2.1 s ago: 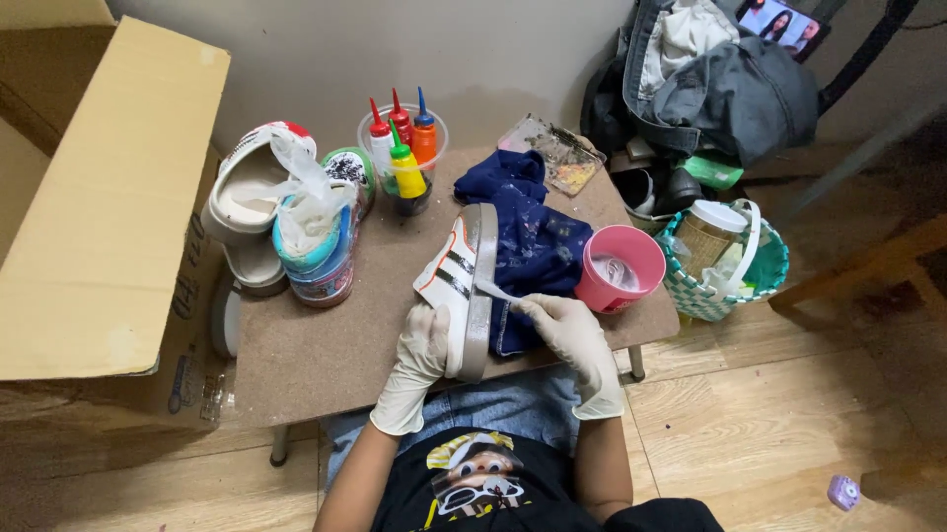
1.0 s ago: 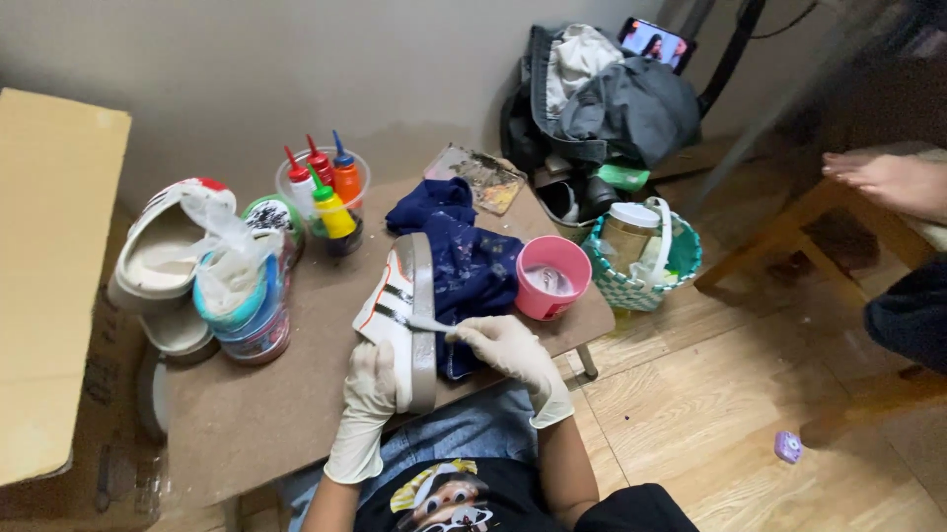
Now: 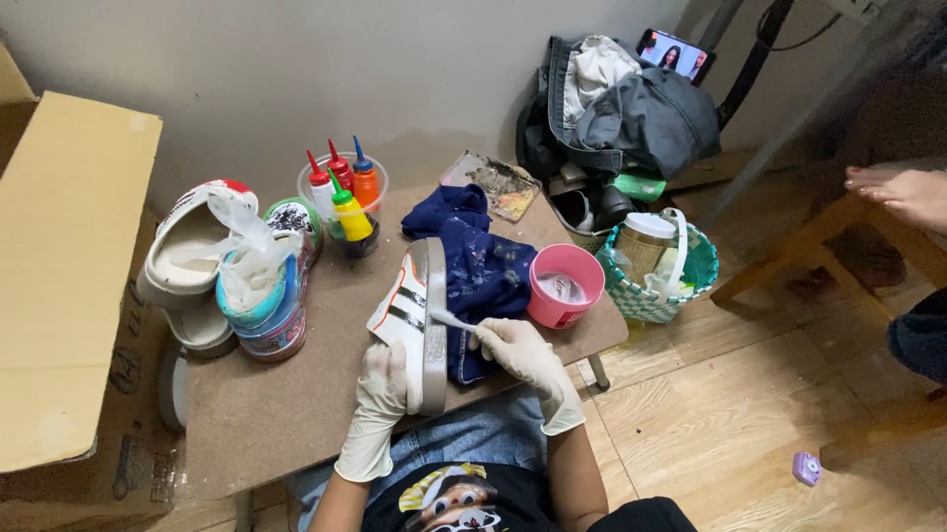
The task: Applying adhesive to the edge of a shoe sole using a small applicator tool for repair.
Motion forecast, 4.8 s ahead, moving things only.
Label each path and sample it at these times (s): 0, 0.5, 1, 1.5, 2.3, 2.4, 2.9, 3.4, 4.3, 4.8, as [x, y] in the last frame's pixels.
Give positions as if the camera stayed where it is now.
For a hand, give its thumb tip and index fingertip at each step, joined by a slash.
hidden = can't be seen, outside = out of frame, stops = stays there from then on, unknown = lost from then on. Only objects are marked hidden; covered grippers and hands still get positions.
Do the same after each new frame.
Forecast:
small white toothbrush: [459, 324] [475, 302] [502, 306] [453, 316] [456, 322] [446, 345] [437, 353] [440, 336] [454, 327] [454, 330]
left hand: [408, 360]/[402, 342] [409, 361]/[403, 344] [410, 357]/[402, 342] [417, 355]/[408, 348] [405, 345]/[400, 360] stops
right hand: [473, 331]/[468, 344] [465, 336]/[487, 339] [503, 308]/[497, 306] [459, 323]/[467, 338] [462, 330]/[465, 331] [449, 344]/[448, 348] [447, 356]/[445, 355] [446, 344]/[449, 340] [458, 334]/[462, 333] [458, 336]/[464, 334]

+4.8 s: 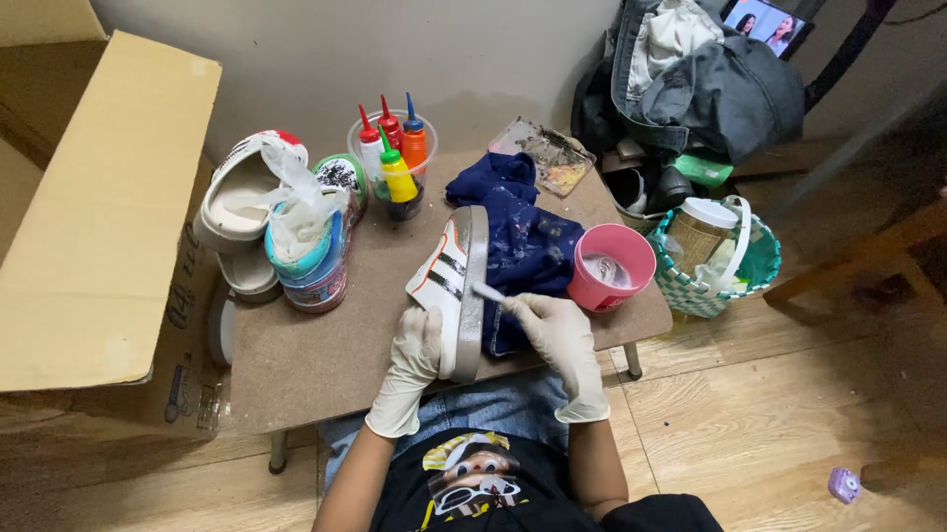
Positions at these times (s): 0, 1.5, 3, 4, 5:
small white toothbrush: [497, 297] [483, 302] [494, 302] [481, 314] [497, 298]
right hand: [502, 303]/[507, 301] [499, 310]/[505, 340] [509, 306]/[518, 339] [497, 318]/[498, 341] [508, 303]/[510, 312]

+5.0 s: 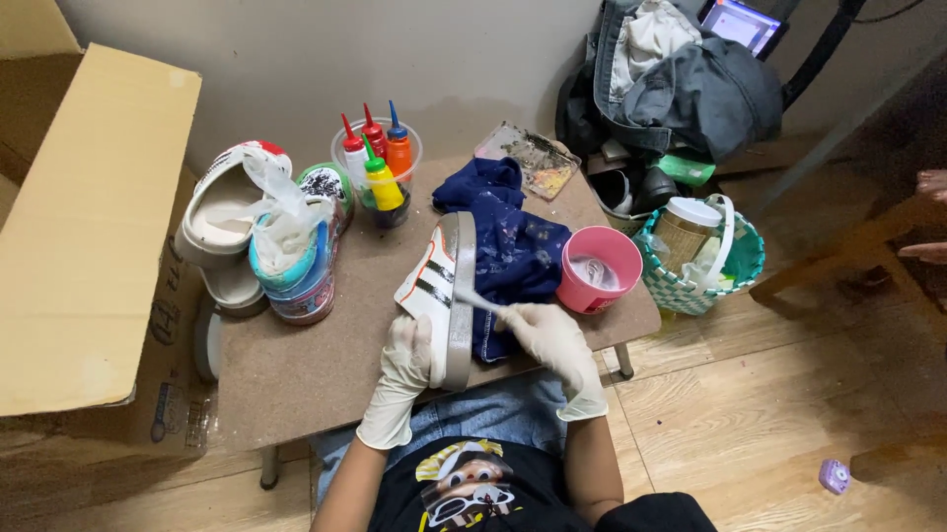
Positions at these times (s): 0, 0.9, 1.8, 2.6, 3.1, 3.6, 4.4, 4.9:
small white toothbrush: [484, 304] [477, 318] [478, 321] [481, 303] [474, 323] [486, 306] stops
right hand: [495, 309]/[498, 318] [492, 323]/[493, 333] [492, 328]/[491, 331] [497, 312]/[502, 317] [491, 326]/[496, 350] [499, 313]/[502, 330] [493, 315]/[494, 331] [494, 313]/[497, 321]

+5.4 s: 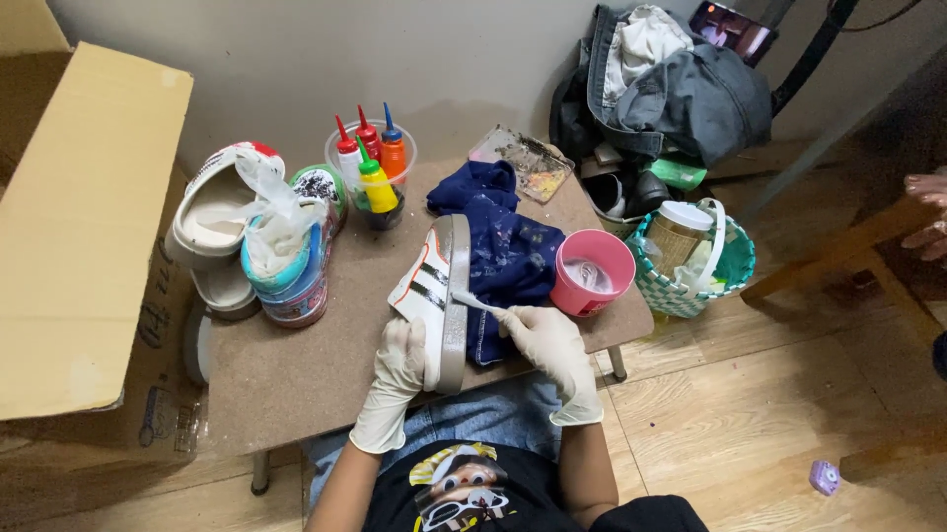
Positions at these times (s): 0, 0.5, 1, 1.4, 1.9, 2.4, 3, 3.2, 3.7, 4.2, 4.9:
small white toothbrush: [481, 306] [473, 321] [471, 313] [472, 323] [485, 303] [480, 307] [471, 312] [465, 330] [471, 319] [477, 307] [477, 311]
left hand: [427, 336]/[423, 319] [426, 334]/[421, 317] [420, 343]/[414, 324] [421, 337]/[417, 316] [418, 321]/[412, 337] [421, 320]/[418, 338] [424, 330]/[414, 319] [426, 335]/[416, 316] [420, 328]/[416, 331] stops
right hand: [494, 310]/[496, 328] [492, 324]/[491, 340] [491, 322]/[488, 333] [493, 327]/[493, 348] [499, 308]/[498, 327] [490, 310]/[493, 313] [486, 317]/[485, 327] [482, 335]/[481, 346] [485, 321]/[485, 340] [491, 313]/[493, 335] [496, 318]/[495, 326]

